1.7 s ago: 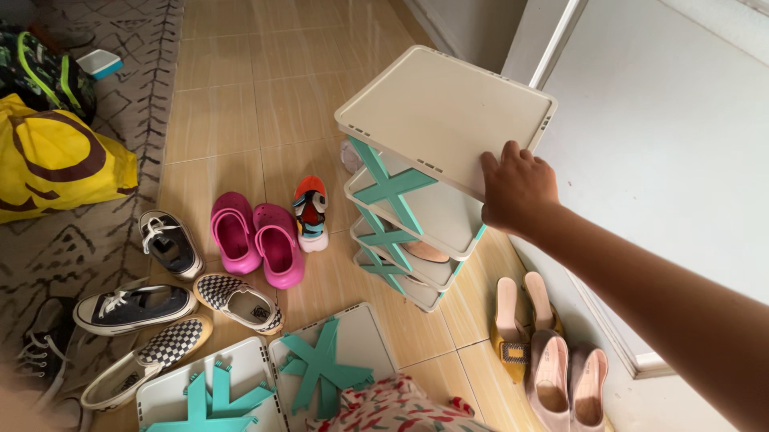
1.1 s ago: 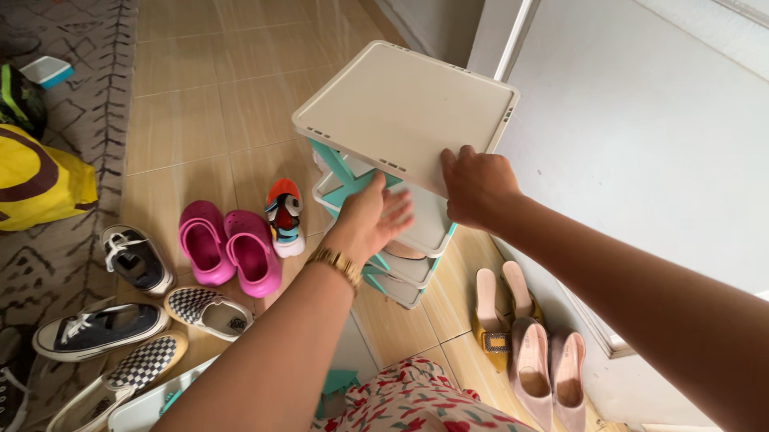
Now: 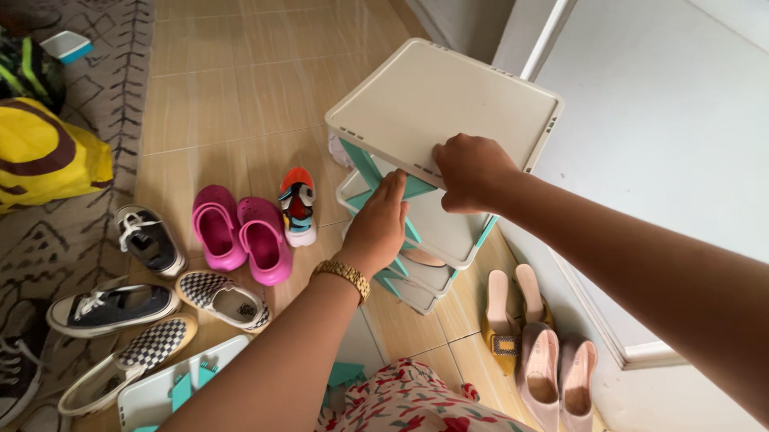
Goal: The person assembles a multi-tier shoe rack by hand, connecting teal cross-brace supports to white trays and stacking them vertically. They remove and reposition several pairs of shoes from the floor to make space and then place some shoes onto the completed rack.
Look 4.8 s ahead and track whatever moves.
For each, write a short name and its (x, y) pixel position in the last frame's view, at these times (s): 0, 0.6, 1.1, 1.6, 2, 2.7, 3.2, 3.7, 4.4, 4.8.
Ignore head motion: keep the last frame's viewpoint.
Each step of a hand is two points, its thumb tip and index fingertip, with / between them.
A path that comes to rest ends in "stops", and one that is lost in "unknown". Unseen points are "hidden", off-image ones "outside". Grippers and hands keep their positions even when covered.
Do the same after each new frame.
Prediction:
white plastic shelf tray: (445, 113) (444, 112) (430, 115) (433, 108) (430, 117) (430, 115) (435, 127) stops
white and teal tiered shoe rack: (416, 226) (420, 225) (407, 221) (407, 221) (407, 221) (409, 225) (421, 236) (412, 233) (416, 237) (422, 246)
left hand: (406, 201)/(401, 171) (409, 219)/(401, 190) (487, 198)/(501, 165) (473, 211)/(494, 165) (480, 232)/(493, 156) (334, 130)/(330, 127) (386, 179)/(383, 185) (385, 168)/(376, 166) (381, 155)/(358, 151) (455, 186)/(473, 148)
right hand: (460, 196)/(454, 171) (475, 199)/(457, 138) (482, 203)/(495, 168) (474, 197)/(485, 167) (484, 200)/(502, 176) (508, 180)/(500, 180) (543, 175)/(540, 186) (401, 221)/(421, 201) (466, 208)/(485, 196) (455, 189)/(468, 180)

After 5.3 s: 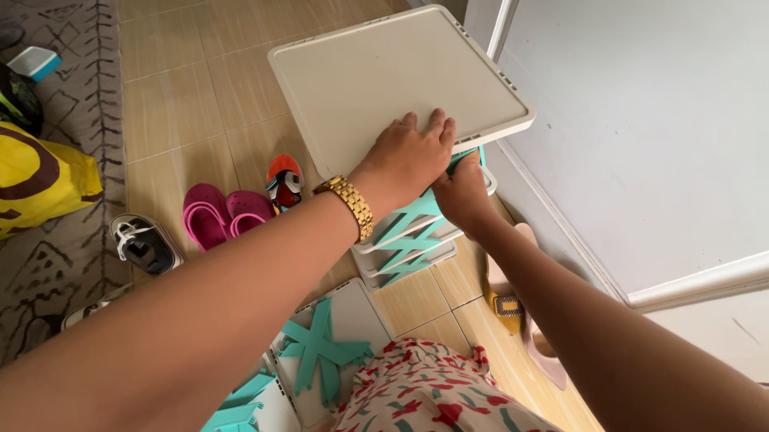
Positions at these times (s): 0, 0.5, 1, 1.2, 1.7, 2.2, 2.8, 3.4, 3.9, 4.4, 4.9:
white plastic shelf tray: (394, 90) (393, 92) (403, 106) (414, 101) (466, 94) (459, 96) (452, 97) (460, 96) (385, 88) (372, 97) (368, 66)
white and teal tiered shoe rack: (411, 216) (397, 220) (385, 224) (395, 222) (434, 217) (435, 222) (424, 221) (441, 210) (375, 208) (383, 220) (382, 208)
left hand: (422, 154)/(444, 118) (433, 159)/(441, 130) (307, 99)/(283, 125) (311, 105)/(296, 127) (394, 158)/(406, 161) (415, 181)/(395, 159) (403, 178)/(388, 156) (408, 159)/(395, 154) (281, 70)/(282, 79) (333, 132)/(336, 136) (334, 84)/(325, 89)
right hand: (434, 168)/(460, 152) (439, 170)/(455, 153) (469, 148)/(458, 117) (483, 130)/(477, 104) (420, 200)/(403, 137) (421, 187)/(427, 155) (413, 191)/(409, 140) (559, 103)/(551, 110) (432, 145)/(429, 154) (454, 159)/(460, 153) (427, 153)/(438, 159)

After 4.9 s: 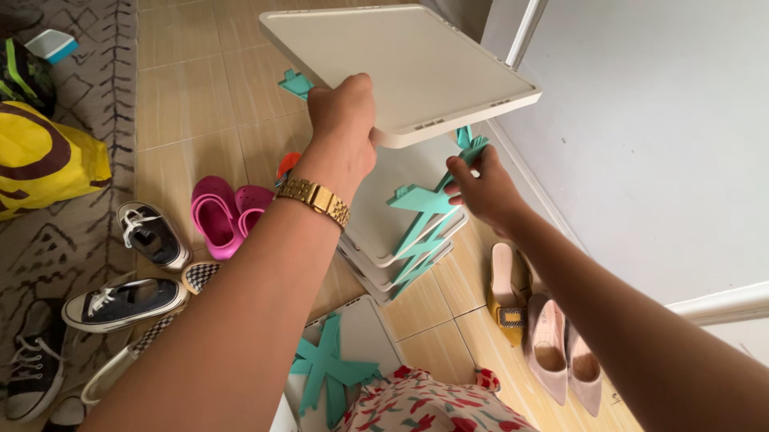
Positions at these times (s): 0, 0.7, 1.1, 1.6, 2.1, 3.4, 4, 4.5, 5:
white plastic shelf tray: (400, 66) (417, 105) (432, 100) (409, 91) (395, 94) (398, 97) (398, 93) (378, 94) (376, 105)
white and teal tiered shoe rack: (402, 210) (406, 219) (422, 217) (391, 211) (391, 211) (391, 211) (391, 213) (373, 209) (374, 219)
left hand: (365, 82)/(354, 87) (424, 178)/(401, 168) (396, 189)/(389, 188) (338, 175)/(347, 179) (421, 151)/(430, 163) (439, 152)/(444, 148) (403, 136)/(406, 140) (276, 142)/(283, 150) (408, 183)/(404, 179)
right hand: (451, 157)/(460, 164) (546, 93)/(526, 98) (556, 116)/(542, 117) (433, 182)/(434, 169) (451, 222)/(460, 196) (498, 147)/(507, 127) (480, 128)/(487, 125) (422, 178)/(420, 165) (460, 137)/(454, 166)

